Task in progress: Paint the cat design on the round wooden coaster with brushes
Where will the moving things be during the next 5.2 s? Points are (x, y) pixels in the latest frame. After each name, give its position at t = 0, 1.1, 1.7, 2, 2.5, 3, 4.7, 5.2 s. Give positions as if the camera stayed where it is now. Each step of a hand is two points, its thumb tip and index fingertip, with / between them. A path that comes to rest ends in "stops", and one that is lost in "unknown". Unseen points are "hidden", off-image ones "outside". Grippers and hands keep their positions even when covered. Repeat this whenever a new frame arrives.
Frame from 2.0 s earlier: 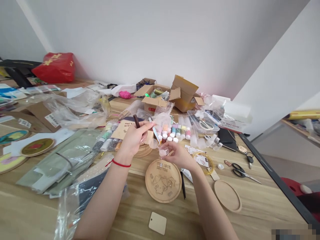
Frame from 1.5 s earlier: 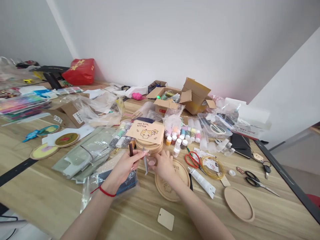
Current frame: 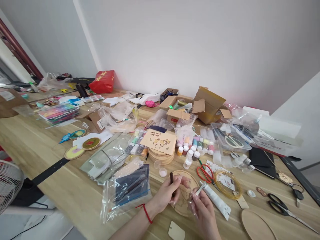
palette knife with dark wooden handle: (172, 181) (180, 194) (222, 222) (225, 230) hidden hidden hidden hidden
silver tweezers: (198, 191) (192, 206) (213, 208) (209, 207) (215, 216) (205, 217) (206, 211) (206, 209)
empty clear plastic bag: (108, 156) (108, 156) (108, 156) (108, 156) (108, 156) (108, 156) (108, 156) (119, 148)
left hand: (181, 177)/(188, 182) (187, 187)/(196, 193) (164, 187)/(165, 186) (164, 188)/(166, 186) (168, 188)/(166, 182) (162, 188)/(163, 187) unknown
right hand: (195, 195)/(193, 196) (187, 210)/(184, 219) (210, 218)/(209, 228) (211, 218)/(211, 228) (219, 217)/(219, 229) (207, 209)/(206, 228) (208, 214)/(211, 226) (207, 212)/(211, 225)

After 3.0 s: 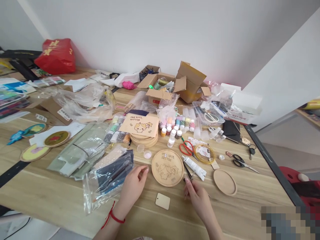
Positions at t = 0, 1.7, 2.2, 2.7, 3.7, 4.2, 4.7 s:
grey-green wiping cloth: (82, 152) (82, 152) (82, 152) (85, 149) (109, 153) (88, 149) (112, 181)
silver tweezers: (186, 184) (187, 178) stops
empty clear plastic bag: (83, 148) (83, 148) (94, 140) hidden hidden hidden hidden

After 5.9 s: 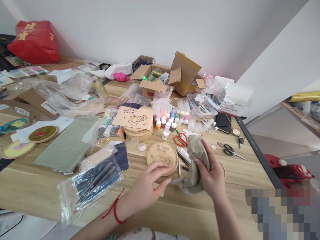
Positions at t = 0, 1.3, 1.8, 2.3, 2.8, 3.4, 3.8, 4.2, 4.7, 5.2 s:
round wooden coaster with cat design: (162, 157) (162, 157) (162, 157) (162, 157) (162, 157) (162, 157) (164, 157) (160, 157) (166, 150) (161, 156)
grey-green wiping cloth: (197, 165) (177, 157) (181, 160) (182, 157) (183, 177) (180, 177) (179, 177) (180, 175) (167, 183) (175, 176)
left hand: (167, 179)/(173, 168) (148, 163)/(145, 167) (149, 162)/(144, 167) (145, 163)/(144, 164) (143, 162)/(144, 157) (152, 159)/(153, 159) (157, 158)/(155, 158) (156, 160)/(152, 156) (162, 172)/(166, 153) (154, 158)/(155, 151)
right hand: (195, 158)/(201, 141) (161, 157)/(157, 147) (169, 154)/(163, 146) (162, 155)/(161, 156) (184, 163)/(178, 149) (178, 162)/(176, 149) (179, 161)/(177, 149) (180, 159)/(178, 146) (168, 156)/(169, 141) (178, 156)/(179, 141)

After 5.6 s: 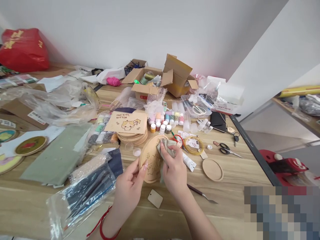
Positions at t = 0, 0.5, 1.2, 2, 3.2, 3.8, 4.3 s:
round wooden coaster with cat design: (153, 159) (152, 162) (152, 164) (151, 166) stops
left hand: (147, 167)/(146, 156) (147, 167)/(146, 157) (146, 165)/(145, 155) (146, 165)/(146, 157) (146, 165)/(146, 155) (139, 166)/(139, 155) (143, 172)/(143, 161)
right hand: (170, 159)/(161, 145) (171, 160)/(162, 144) (167, 151)/(165, 143) (162, 156)/(158, 152) (164, 157)/(160, 150) (170, 155)/(164, 147) (166, 156)/(161, 149)

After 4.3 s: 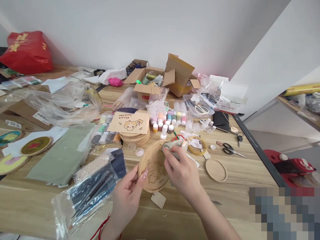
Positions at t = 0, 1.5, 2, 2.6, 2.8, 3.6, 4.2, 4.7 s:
round wooden coaster with cat design: (154, 167) (152, 164) (151, 160) (152, 160) (152, 162) (152, 160) (159, 162) (159, 161)
grey-green wiping cloth: (173, 147) (165, 152) (168, 150) (175, 155) (173, 151) (169, 155) (199, 167) (200, 169)
left hand: (146, 173)/(146, 162) (142, 172)/(141, 159) (139, 168)/(138, 156) (137, 167)/(136, 156) (138, 170)/(137, 157) (139, 170)/(137, 156) (149, 164)/(148, 157) (150, 163)/(148, 156)
right hand: (169, 156)/(164, 150) (162, 164)/(156, 153) (167, 160)/(159, 148) (173, 165)/(167, 153) (171, 160)/(166, 148) (168, 160)/(161, 148) (201, 155)/(202, 146) (205, 154)/(206, 148)

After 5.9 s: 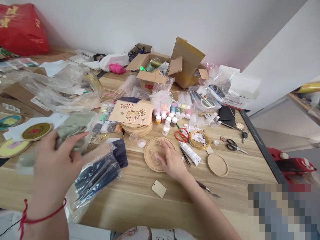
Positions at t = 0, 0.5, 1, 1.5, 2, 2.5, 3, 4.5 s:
small clear cup of pink paint: (142, 143) (142, 143) (142, 143) (142, 143) (142, 143) (139, 142) (135, 144) (158, 158)
palette knife with dark wooden handle: (206, 189) (206, 189) (206, 189) (206, 189) (206, 189) (206, 189) (196, 181) (174, 168)
right hand: (157, 157)/(159, 142) (156, 155)/(157, 141) (170, 151)/(171, 148) (191, 149)/(183, 156) (187, 147)/(186, 145) (190, 160)/(191, 160) (192, 168)/(192, 166) (171, 169)/(171, 167)

